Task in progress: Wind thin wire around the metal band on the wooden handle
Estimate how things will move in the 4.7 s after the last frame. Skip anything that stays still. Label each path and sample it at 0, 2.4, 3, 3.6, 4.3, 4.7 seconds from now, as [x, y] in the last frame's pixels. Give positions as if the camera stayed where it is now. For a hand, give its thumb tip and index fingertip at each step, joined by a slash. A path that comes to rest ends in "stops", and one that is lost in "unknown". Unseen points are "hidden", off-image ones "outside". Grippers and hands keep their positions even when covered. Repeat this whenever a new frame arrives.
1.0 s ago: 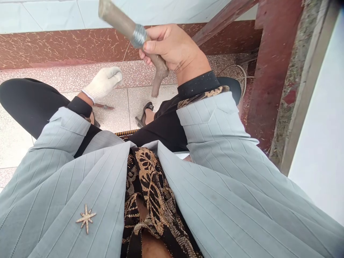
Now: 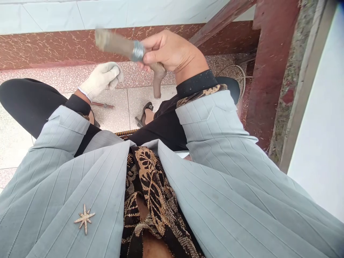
wooden handle with wire band: [140, 53] [138, 69] [137, 79] [137, 55] [138, 89] [134, 72]
small gray coil of thin wire: [118, 75] hidden [121, 82] [117, 79] stops
left hand: [124, 71]/[120, 82] [124, 73]/[117, 80] [124, 83]/[121, 91] [120, 77]/[118, 85] [119, 81]/[118, 88] [119, 75]/[121, 84]
right hand: [137, 62]/[131, 61] [137, 78]/[131, 77] [139, 85]/[141, 84] [134, 65]/[136, 67] [143, 92]/[141, 91] [133, 82]/[129, 81]

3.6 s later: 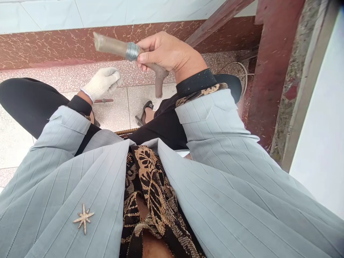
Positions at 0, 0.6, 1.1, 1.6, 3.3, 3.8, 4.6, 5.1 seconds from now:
wooden handle with wire band: [137, 53] [138, 88] [134, 71] [133, 65] [137, 46] [132, 74] [141, 42] [134, 75]
small gray coil of thin wire: [116, 78] [117, 78] [116, 78] [116, 78] [112, 78] [117, 87] [118, 76] [117, 83]
left hand: [120, 76]/[118, 84] [118, 80]/[117, 87] [119, 74]/[120, 83] [119, 79]/[115, 88] [113, 78]/[115, 86] [119, 89]/[115, 92] [120, 78]/[122, 86] [120, 85]/[117, 90]
right hand: [134, 64]/[135, 65] [143, 91]/[141, 90] [133, 80]/[129, 79] [125, 75]/[133, 73] [132, 49]/[137, 53] [132, 80]/[133, 80] [120, 72]/[125, 87] [133, 82]/[136, 82]

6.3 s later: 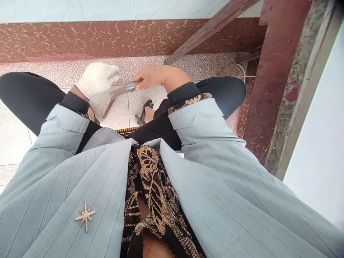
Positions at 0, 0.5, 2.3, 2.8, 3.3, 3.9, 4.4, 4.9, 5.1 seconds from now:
wooden handle with wire band: [133, 85] [138, 52] [134, 90] [148, 37] [135, 88] [149, 38] [136, 83] [140, 49] [154, 34]
small gray coil of thin wire: [115, 77] [114, 69] [116, 74] [120, 75] [117, 74] [122, 80] [119, 76] [114, 69] [121, 79]
left hand: [118, 76]/[116, 80] [116, 70]/[121, 78] [116, 76]/[117, 82] [122, 76]/[122, 85] [118, 75]/[117, 83] [124, 82]/[124, 89] [120, 77]/[119, 84] [115, 71]/[118, 79] [122, 80]/[119, 86]
right hand: [138, 90]/[133, 90] [135, 60]/[131, 61] [138, 95]/[129, 94] [137, 33]/[144, 45] [140, 93]/[134, 93] [140, 40]/[145, 44] [140, 87]/[135, 86] [138, 61]/[139, 61] [144, 35]/[147, 40]

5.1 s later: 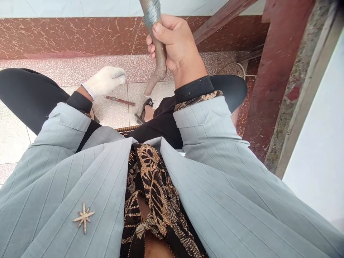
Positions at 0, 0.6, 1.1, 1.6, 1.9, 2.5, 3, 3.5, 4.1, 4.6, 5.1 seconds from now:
wooden handle with wire band: [155, 30] [134, 90] [140, 45] [136, 85] [143, 43] [136, 83] [144, 41] [144, 53] [134, 84] [139, 61] [140, 62]
small gray coil of thin wire: [121, 77] [113, 66] [118, 69] [115, 70] [120, 71] [123, 85] [122, 70] [127, 84] [115, 67] [123, 84] hidden
left hand: [122, 77]/[119, 84] [114, 66]/[115, 73] [121, 71]/[120, 81] [121, 71]/[120, 81] [129, 66]/[128, 77] [127, 87]/[123, 91] [129, 68]/[124, 80] [130, 89]/[126, 96] [115, 69]/[117, 77] [125, 88]/[122, 95] unknown
right hand: [145, 30]/[148, 36] [135, 98]/[128, 96] [130, 49]/[139, 50] [137, 96]/[132, 91] [140, 52]/[141, 54] [136, 89]/[139, 85] [141, 48]/[145, 52] [142, 63]/[142, 62] [134, 88]/[132, 88] [134, 70]/[143, 69] [137, 72]/[137, 75]

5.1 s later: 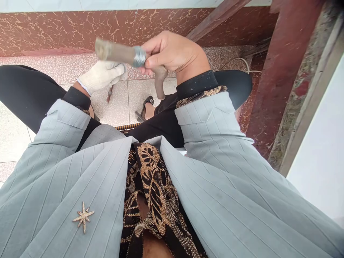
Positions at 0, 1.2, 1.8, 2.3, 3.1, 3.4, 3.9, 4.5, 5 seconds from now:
wooden handle with wire band: [140, 57] [138, 47] [137, 88] [137, 59] [137, 85] [137, 63] [137, 54] [133, 76] [148, 36]
small gray coil of thin wire: hidden [123, 70] [120, 71] [119, 68] [117, 64] [120, 71] [125, 83] [121, 69] [125, 73]
right hand: [137, 68]/[137, 71] [133, 51]/[136, 61] [139, 90]/[139, 93] [135, 70]/[136, 69] [140, 91]/[136, 93] [135, 73]/[138, 75] [137, 66]/[132, 63] [135, 83]/[134, 84] [139, 42]/[145, 46]

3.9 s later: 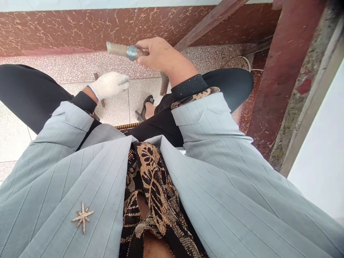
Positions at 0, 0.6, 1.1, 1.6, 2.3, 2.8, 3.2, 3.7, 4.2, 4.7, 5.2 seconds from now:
wooden handle with wire band: [137, 53] [133, 75] [147, 35] [137, 68] [140, 39] [139, 39] [138, 37] [131, 24] [132, 61] outside [130, 54]
small gray coil of thin wire: [125, 82] [120, 68] [125, 73] [124, 70] [124, 66] [125, 68] [117, 59] [109, 56] [101, 39] [107, 31] [106, 34]
left hand: [130, 84]/[128, 91] [124, 72]/[124, 81] [131, 75]/[129, 84] unknown
right hand: [137, 65]/[132, 62] [135, 83]/[134, 83] [138, 41]/[144, 45] [138, 80]/[134, 79] [131, 53]/[135, 48] [127, 54]/[131, 48] [123, 51]/[129, 46] [119, 32]/[132, 40] [137, 63]/[139, 64] [131, 1]/[139, 0] [136, 63]/[140, 59]

